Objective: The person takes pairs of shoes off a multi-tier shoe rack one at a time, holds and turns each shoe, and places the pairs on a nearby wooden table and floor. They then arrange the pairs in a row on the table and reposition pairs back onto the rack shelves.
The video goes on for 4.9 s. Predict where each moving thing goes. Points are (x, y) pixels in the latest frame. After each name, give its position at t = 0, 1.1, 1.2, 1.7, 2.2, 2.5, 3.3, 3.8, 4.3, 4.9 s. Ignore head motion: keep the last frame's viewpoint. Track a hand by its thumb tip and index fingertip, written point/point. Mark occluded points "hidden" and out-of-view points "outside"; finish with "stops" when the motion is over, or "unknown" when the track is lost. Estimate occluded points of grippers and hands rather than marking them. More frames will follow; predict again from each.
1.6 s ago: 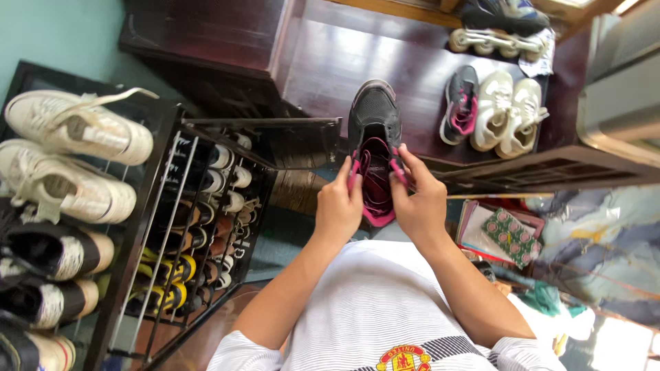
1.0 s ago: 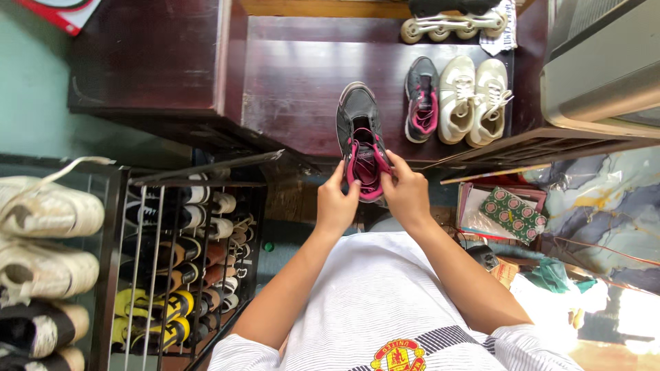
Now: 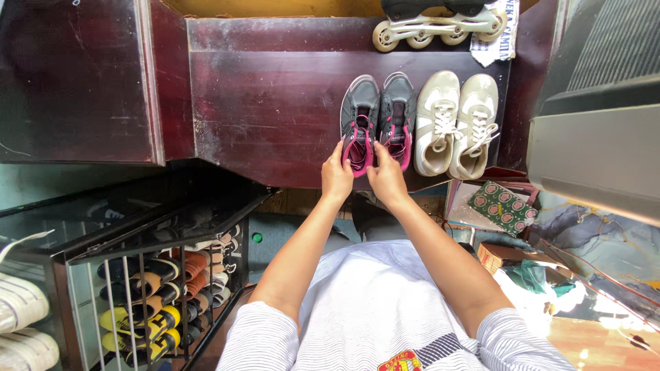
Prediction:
gray sneaker with pink lining: (359, 124) (356, 109) stops
left hand: (348, 154)/(343, 130) (273, 202)/(263, 187) (247, 221)/(238, 207) (142, 342)/(126, 339) outside outside outside outside outside outside
right hand: (363, 160)/(371, 129) (277, 166)/(273, 155) (244, 181)/(237, 171) (143, 302)/(125, 296) (115, 358)/(91, 352) (93, 358)/(66, 353) outside outside outside outside

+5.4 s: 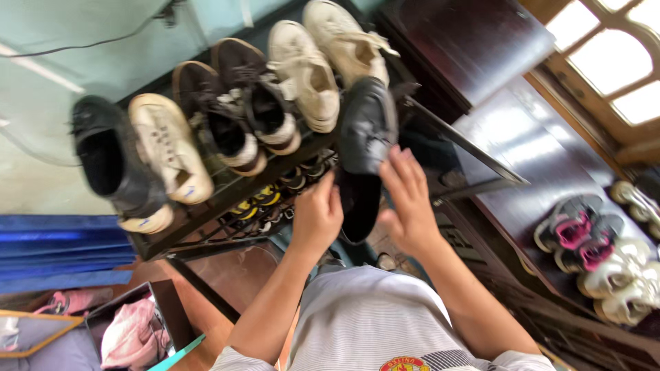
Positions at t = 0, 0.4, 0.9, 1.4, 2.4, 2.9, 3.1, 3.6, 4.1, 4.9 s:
black tassel loafer: (363, 160) (449, 211) (458, 237) (425, 215) (427, 186) (413, 181) (414, 193) (403, 176) (409, 151) (403, 158)
left hand: (335, 187)/(336, 172) (421, 229)/(422, 213) (434, 250)/(438, 233) (409, 239)/(404, 221) (437, 216)/(418, 163) (386, 189)/(392, 155) (391, 196)/(404, 166) (380, 183)/(385, 156) (383, 163)/(381, 137) (382, 167)/(379, 141)
right hand: (378, 212)/(382, 161) (482, 221)/(474, 178) (463, 226)/(466, 188) (433, 216)/(447, 170) (449, 200)/(442, 157) (411, 201)/(422, 163) (432, 158)/(449, 120) (407, 181)/(414, 140) (406, 184)/(458, 131) (413, 199)/(436, 152)

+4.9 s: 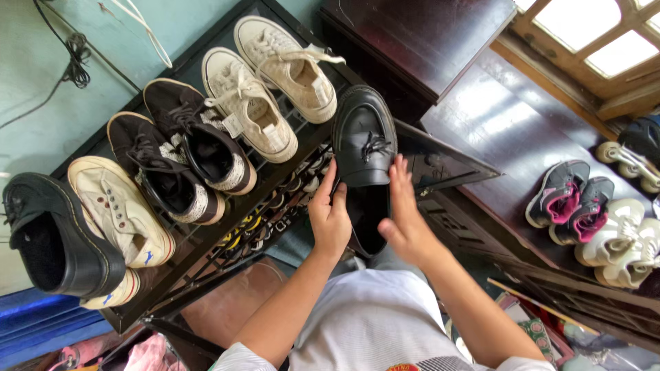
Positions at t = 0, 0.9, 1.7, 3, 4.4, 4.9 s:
black tassel loafer: (365, 170) (404, 207) (457, 178) (572, 170) (474, 169) (482, 193)
left hand: (344, 185)/(337, 158) (384, 206)/(389, 177) (430, 190)/(433, 160) (533, 186)/(536, 157) (443, 180)/(447, 158) (453, 203)/(457, 181)
right hand: (378, 219)/(395, 162) (393, 211)/(390, 163) (466, 202)/(483, 148) (587, 179)/(626, 148) (502, 180)/(514, 126) (485, 215)/(531, 187)

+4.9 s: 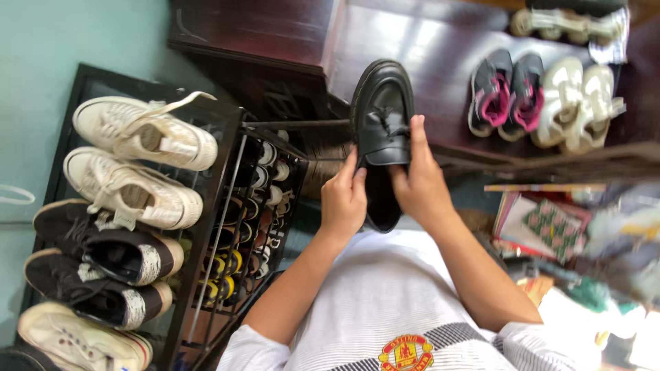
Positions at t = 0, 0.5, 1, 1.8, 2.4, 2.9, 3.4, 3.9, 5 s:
black tassel loafer: (383, 144) (442, 145) (474, 132) (454, 108) (467, 80) (457, 83) (461, 78) (461, 76) (426, 99)
left hand: (362, 168)/(356, 145) (439, 172)/(417, 118) (480, 182)/(466, 131) (433, 139)/(431, 128) (447, 106)/(442, 89) (445, 109)/(438, 95) (453, 109)/(435, 91) (453, 119)/(430, 107) (238, 250)/(204, 246)
right hand: (396, 164)/(421, 116) (468, 167)/(479, 121) (498, 146)/(503, 116) (453, 142)/(467, 120) (461, 113)/(474, 97) (459, 107)/(470, 92) (455, 105)/(472, 88) (453, 115)/(465, 101) (297, 201)/(281, 175)

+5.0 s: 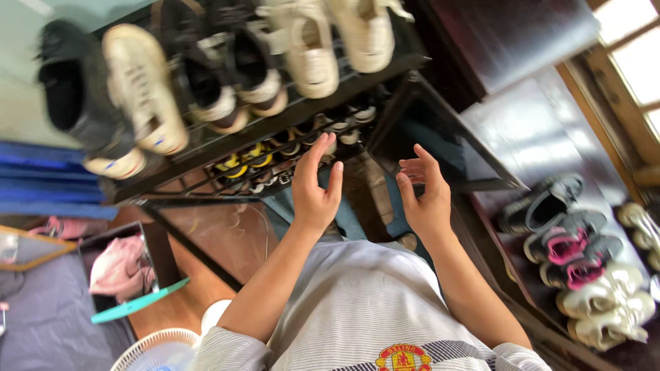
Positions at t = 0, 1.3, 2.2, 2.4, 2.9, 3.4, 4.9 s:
black tassel loafer: (80, 88) (13, 82) (44, 124) (69, 131) (174, 104) (237, 145) (393, 187)
left hand: (338, 163)/(326, 134) (124, 121)/(46, 97) (156, 173)/(116, 180) (176, 184)/(133, 190) (221, 198)/(191, 180) (242, 162)/(207, 122) (371, 177)/(370, 148)
right hand: (401, 174)/(415, 146) (196, 146)/(177, 110) (187, 155)/(169, 121) (192, 149)/(183, 112) (236, 138)/(238, 69) (278, 177)/(286, 115) (387, 182)/(398, 137)

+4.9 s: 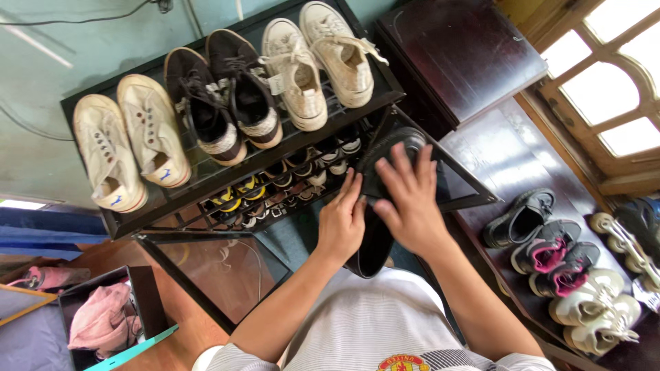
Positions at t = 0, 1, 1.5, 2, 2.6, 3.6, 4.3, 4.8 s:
black tassel loafer: (384, 204) (452, 212) (467, 219) (470, 208) (427, 202) (385, 178) (381, 197) (385, 189)
left hand: (362, 198)/(360, 173) (458, 219)/(443, 173) (481, 224)/(458, 180) (446, 219)/(444, 180) (397, 206)/(400, 167) (358, 183)/(358, 149) (386, 185)/(379, 136) (389, 191)/(371, 141)
right hand: (378, 202)/(384, 161) (469, 224)/(462, 182) (488, 227)/(483, 186) (492, 222)/(497, 182) (452, 187)/(455, 147) (380, 207)/(410, 157) (405, 207)/(400, 162) (409, 205)/(405, 157)

